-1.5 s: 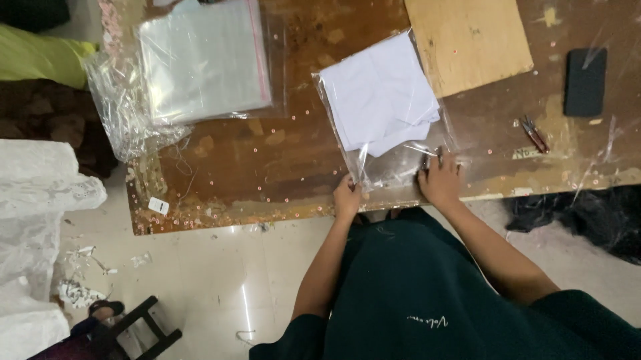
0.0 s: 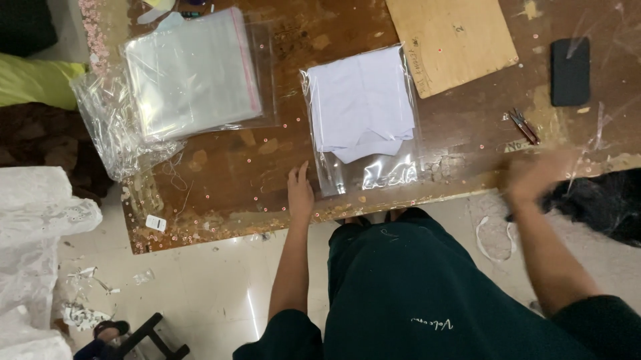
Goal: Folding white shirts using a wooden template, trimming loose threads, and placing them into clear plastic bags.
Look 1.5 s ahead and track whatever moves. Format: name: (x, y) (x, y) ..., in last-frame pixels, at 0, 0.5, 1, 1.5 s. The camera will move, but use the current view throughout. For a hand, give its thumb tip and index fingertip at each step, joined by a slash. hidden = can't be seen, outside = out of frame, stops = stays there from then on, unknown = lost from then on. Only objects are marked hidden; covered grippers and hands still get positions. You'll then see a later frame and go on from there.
clear plastic bag with folded white shirt: (361, 115) (362, 116) (367, 130) (367, 133)
left hand: (306, 182)/(306, 165) (320, 185)/(321, 183) (321, 174)/(318, 174) (346, 194)/(341, 172)
right hand: (523, 159)/(555, 152) (424, 167)/(422, 167) (426, 168)/(427, 159) (400, 194)/(404, 164)

